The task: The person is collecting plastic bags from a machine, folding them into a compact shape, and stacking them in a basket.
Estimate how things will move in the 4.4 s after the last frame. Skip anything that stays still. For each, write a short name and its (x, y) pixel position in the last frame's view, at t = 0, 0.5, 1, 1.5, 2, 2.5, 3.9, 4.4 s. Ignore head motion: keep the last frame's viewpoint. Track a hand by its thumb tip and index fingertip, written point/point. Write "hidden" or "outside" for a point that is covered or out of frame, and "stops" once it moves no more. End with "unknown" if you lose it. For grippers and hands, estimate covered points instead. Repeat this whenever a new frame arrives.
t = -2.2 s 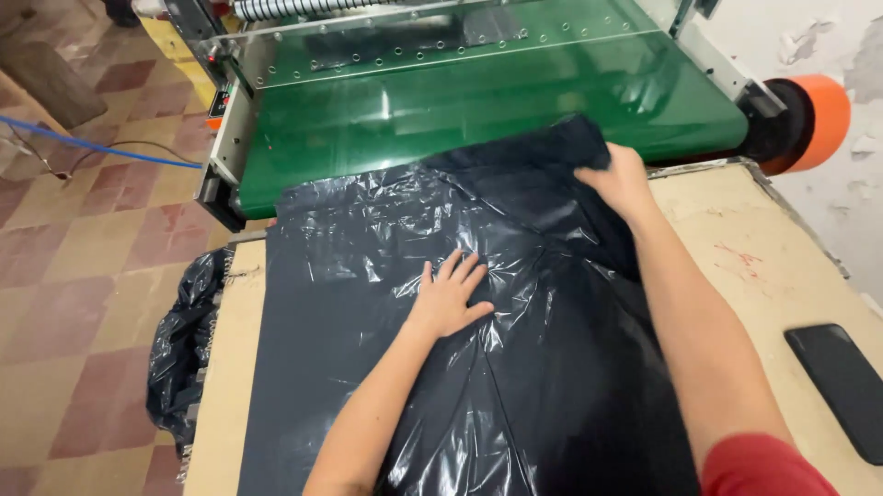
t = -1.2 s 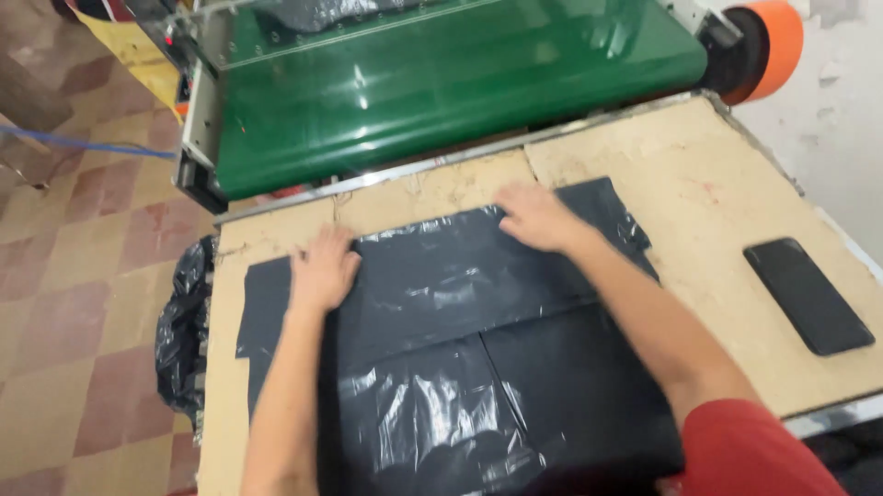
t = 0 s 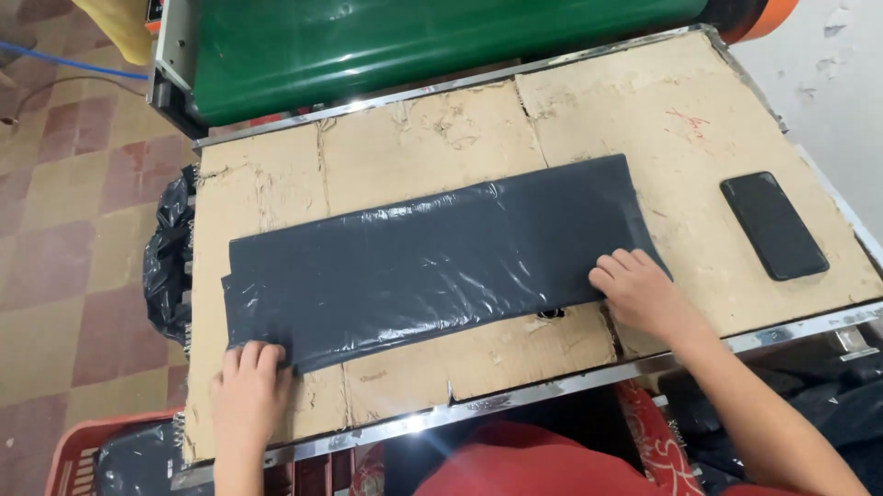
bunch of black plastic bags: (441, 265) (447, 267) (445, 268) (452, 302) (506, 250) (509, 255) (334, 374) outside
left hand: (287, 371)/(277, 356) (443, 259)/(421, 222) (347, 376)/(314, 325) (387, 401)/(383, 405) (393, 275)/(403, 290) (440, 262)/(421, 242) (267, 429)/(240, 398) outside
right hand: (622, 287)/(610, 286) (444, 244)/(454, 201) (540, 228)/(563, 193) (415, 404)/(406, 389) (541, 304)/(517, 317) (551, 329)/(559, 327) (430, 345)/(422, 328) (311, 362)/(286, 335)

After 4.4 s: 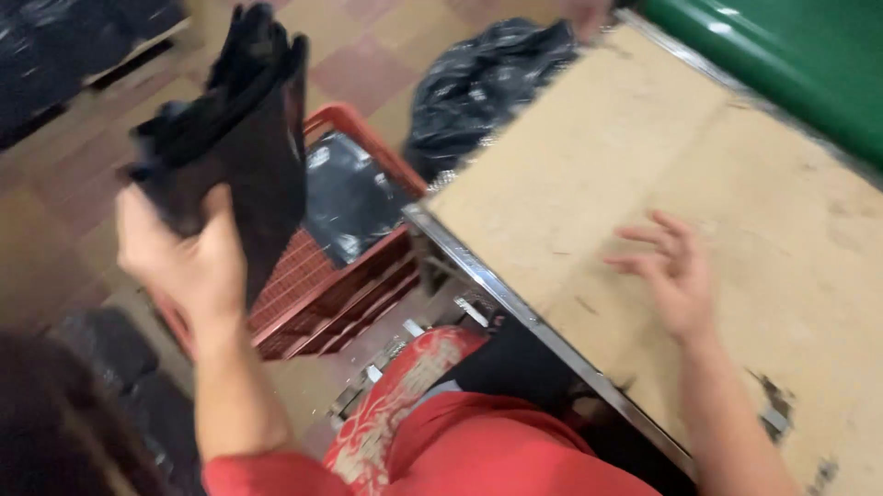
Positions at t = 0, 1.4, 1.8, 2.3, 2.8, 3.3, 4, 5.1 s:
bunch of black plastic bags: (237, 158) (347, 196) (344, 192) (407, 188) hidden hidden hidden hidden
left hand: (217, 186)/(165, 183) (344, 190)/(312, 162) (400, 221)/(375, 176) (404, 125)/(381, 91) (739, 212)/(759, 192) (748, 234)/(750, 222) (751, 230)/(752, 225) (748, 230)/(743, 231)
right hand: (638, 257)/(649, 221) (754, 328)/(731, 348) (736, 321)/(743, 313) (797, 362)/(798, 345) outside (871, 386)/(874, 403) (871, 383)/(870, 401) (862, 374)/outside

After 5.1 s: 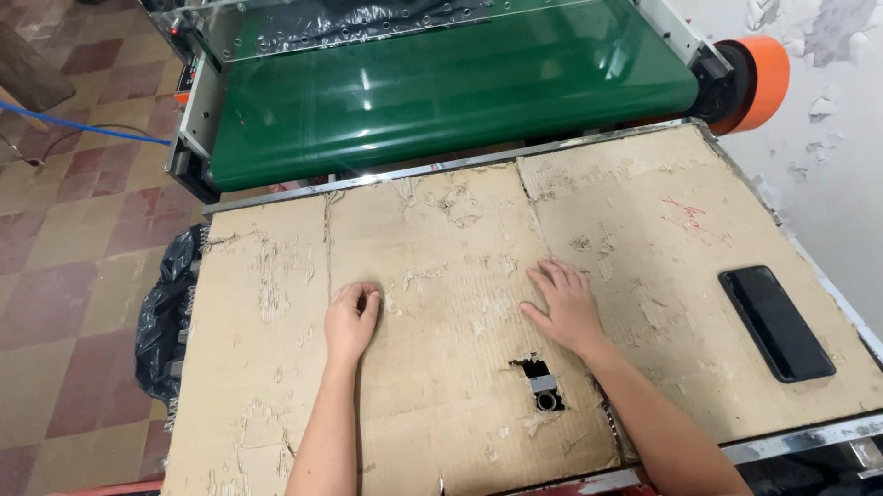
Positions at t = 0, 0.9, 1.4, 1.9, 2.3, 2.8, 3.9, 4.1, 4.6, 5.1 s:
bunch of black plastic bags: (366, 19) (366, 19) (366, 19) (366, 19) (366, 19) (366, 19) (384, 105) (387, 119) (405, 203) (423, 343)
left hand: (374, 294)/(375, 294) (374, 295)/(375, 296) (373, 295)/(375, 296) (373, 296)/(374, 296) (373, 295)/(374, 295) (374, 295)/(374, 295) (342, 168)/(357, 169) (342, 180)/(355, 174) (277, 344)/(277, 292) unknown
right hand: (521, 302)/(529, 271) (521, 303)/(529, 272) (520, 302)/(528, 273) (521, 303)/(528, 272) (520, 303)/(528, 272) (521, 303)/(528, 272) (521, 305)/(526, 273) (529, 301)/(529, 274) (593, 257)/(633, 228) outside

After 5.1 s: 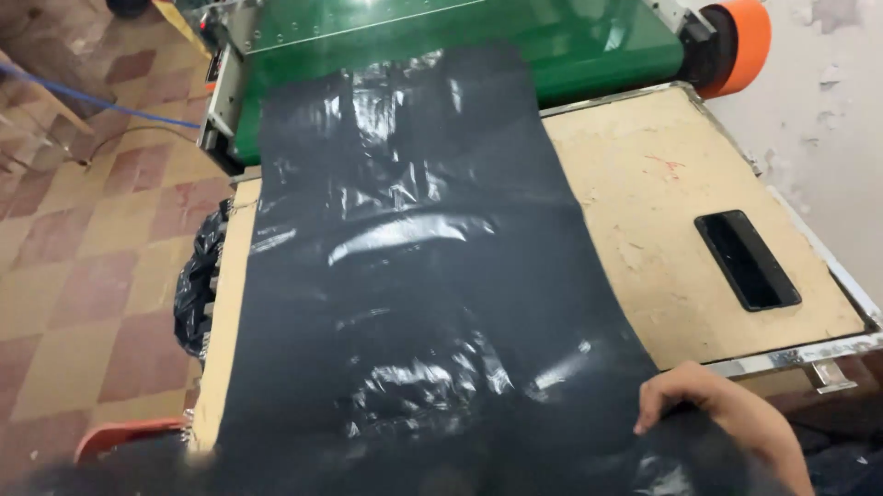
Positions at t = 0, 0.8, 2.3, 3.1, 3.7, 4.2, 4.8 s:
bunch of black plastic bags: (421, 282) (389, 193) (424, 244) (406, 200) (419, 216) (415, 271) (414, 283)
right hand: (658, 426)/(646, 417) (583, 253)/(593, 236) (458, 286)/(459, 245) (502, 120)/(535, 105) (534, 129)/(546, 98) (561, 187)/(557, 183) (458, 187)/(464, 164)

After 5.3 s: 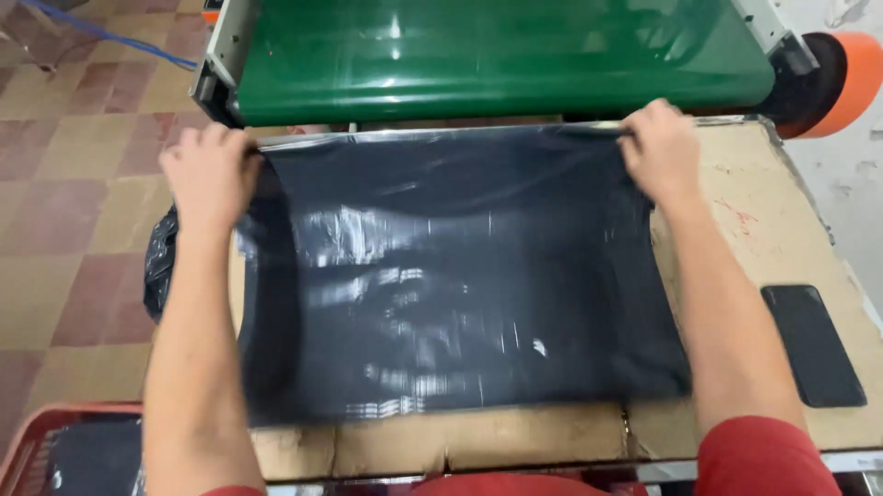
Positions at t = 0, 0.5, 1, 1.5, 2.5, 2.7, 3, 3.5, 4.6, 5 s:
bunch of black plastic bags: (455, 273) (452, 309) (455, 308) (458, 320) (552, 302) (552, 309) (571, 313) (573, 326) outside outside
left hand: (256, 167)/(246, 155) (275, 402)/(267, 387) (466, 304)/(458, 265) (333, 413)/(318, 362) (453, 309)/(438, 318) (467, 302)/(448, 314) (525, 290)/(497, 263) (579, 275)/(574, 256) outside outside
right hand: (620, 143)/(624, 137) (644, 360)/(639, 357) (448, 283)/(456, 251) (559, 306)/(573, 285) (558, 404)/(550, 390) (577, 397)/(564, 379) (574, 400)/(590, 369) (642, 312)/(715, 243) (327, 440)/(319, 436) (359, 401)/(353, 401)

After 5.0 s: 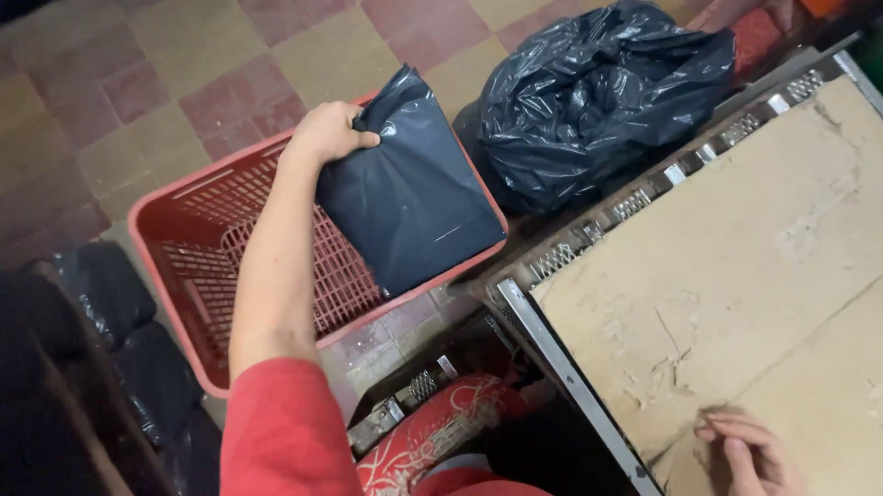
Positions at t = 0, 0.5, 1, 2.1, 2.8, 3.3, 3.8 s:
bunch of black plastic bags: (407, 190) (407, 197) (397, 195) (408, 197) (527, 281) hidden hidden
left hand: (377, 140)/(371, 130) (378, 148)/(370, 141) (460, 193)/(419, 136) (448, 211)/(408, 162) (581, 210)/(565, 151) outside outside
right hand: (730, 437)/(718, 426) (733, 444)/(721, 431) (725, 445)/(713, 430) (702, 438)/(692, 422) outside outside outside

